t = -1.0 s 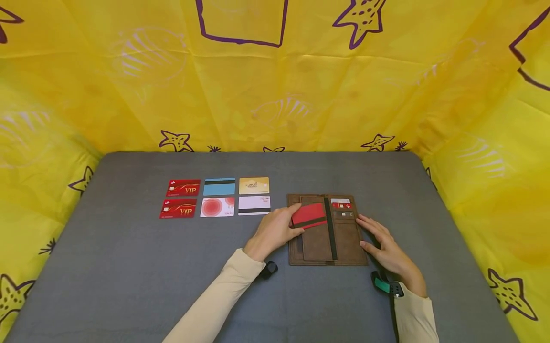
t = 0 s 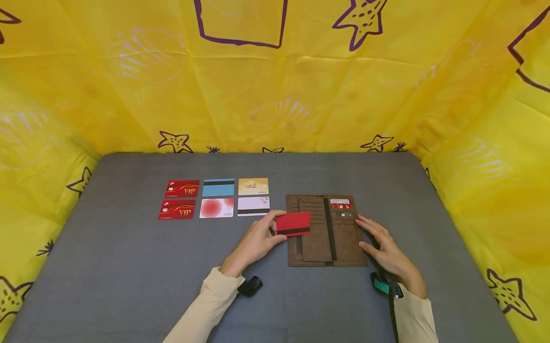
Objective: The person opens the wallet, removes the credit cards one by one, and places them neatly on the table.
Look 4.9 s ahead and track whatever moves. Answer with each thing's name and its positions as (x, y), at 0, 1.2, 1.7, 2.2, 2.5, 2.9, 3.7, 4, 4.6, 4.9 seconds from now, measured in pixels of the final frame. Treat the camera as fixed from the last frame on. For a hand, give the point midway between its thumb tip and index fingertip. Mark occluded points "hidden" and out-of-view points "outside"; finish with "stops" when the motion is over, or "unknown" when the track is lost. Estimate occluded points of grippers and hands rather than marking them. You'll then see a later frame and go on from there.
red card with black stripe: (293, 225) (230, 237) (203, 236) (182, 236) (174, 236) stops
left hand: (284, 227) (217, 240) (191, 239) (166, 238) (157, 238) (155, 234) (152, 233) stops

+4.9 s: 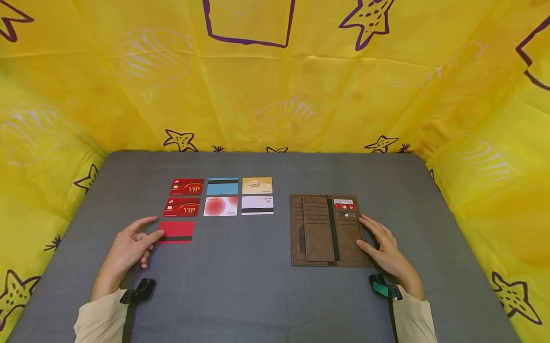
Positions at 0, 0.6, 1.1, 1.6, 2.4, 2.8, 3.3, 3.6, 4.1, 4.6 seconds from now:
left hand: (155, 227) (180, 222) (231, 226) (278, 224) (323, 222) (336, 227) (341, 224) (341, 219) (338, 215) (337, 214)

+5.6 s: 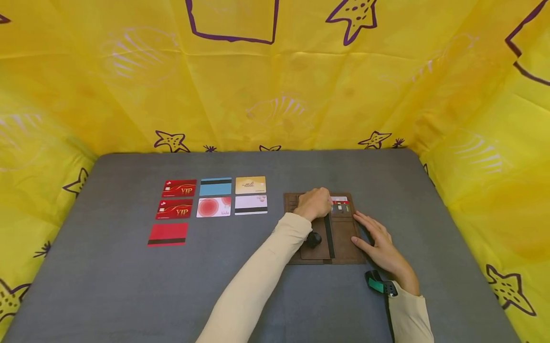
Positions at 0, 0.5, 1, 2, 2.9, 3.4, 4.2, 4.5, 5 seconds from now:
dark gray VIP card: (340, 209) (340, 208) (340, 208) (339, 206) (338, 204) (330, 192) (322, 209) (321, 211) (320, 216)
left hand: (329, 206) (331, 209) (331, 208) (329, 202) (326, 195) (317, 184) (312, 193) (313, 202) (310, 212)

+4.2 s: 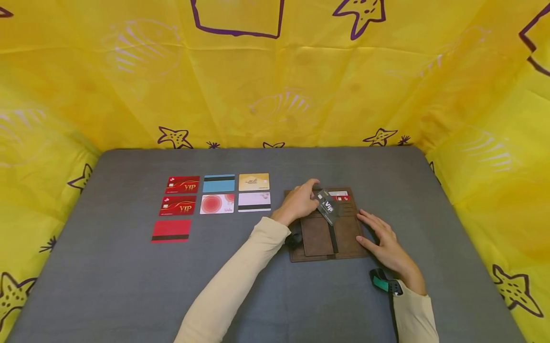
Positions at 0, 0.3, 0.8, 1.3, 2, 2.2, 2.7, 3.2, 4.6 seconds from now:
dark gray VIP card: (327, 207) (325, 209) (324, 214) (324, 216) (305, 218) (297, 220) (273, 223) (251, 226) (213, 231)
left hand: (316, 191) (317, 200) (314, 210) (312, 213) (291, 219) (285, 221) (260, 226) (237, 230) (196, 232)

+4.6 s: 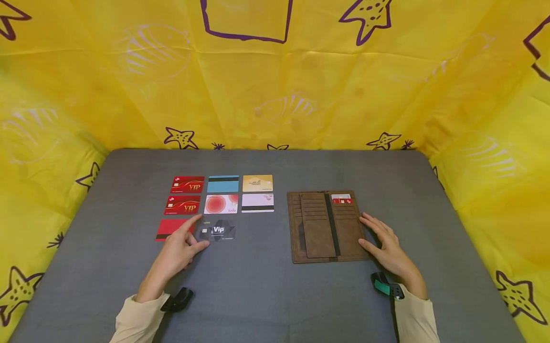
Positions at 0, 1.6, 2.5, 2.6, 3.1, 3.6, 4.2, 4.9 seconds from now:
left hand: (200, 232) (201, 230) (208, 227) (213, 225) (244, 219) (280, 215) (310, 205) (330, 205)

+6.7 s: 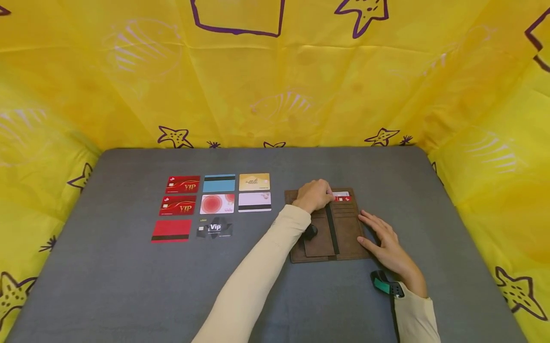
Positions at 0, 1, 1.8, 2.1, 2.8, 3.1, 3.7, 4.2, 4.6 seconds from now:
red VIP card: (341, 198) (341, 198) (340, 194) (340, 193) (338, 189) (335, 185) (333, 184) (327, 188) (321, 190)
left hand: (332, 199) (331, 199) (331, 192) (331, 192) (328, 183) (323, 176) (323, 177) (321, 187) (314, 191)

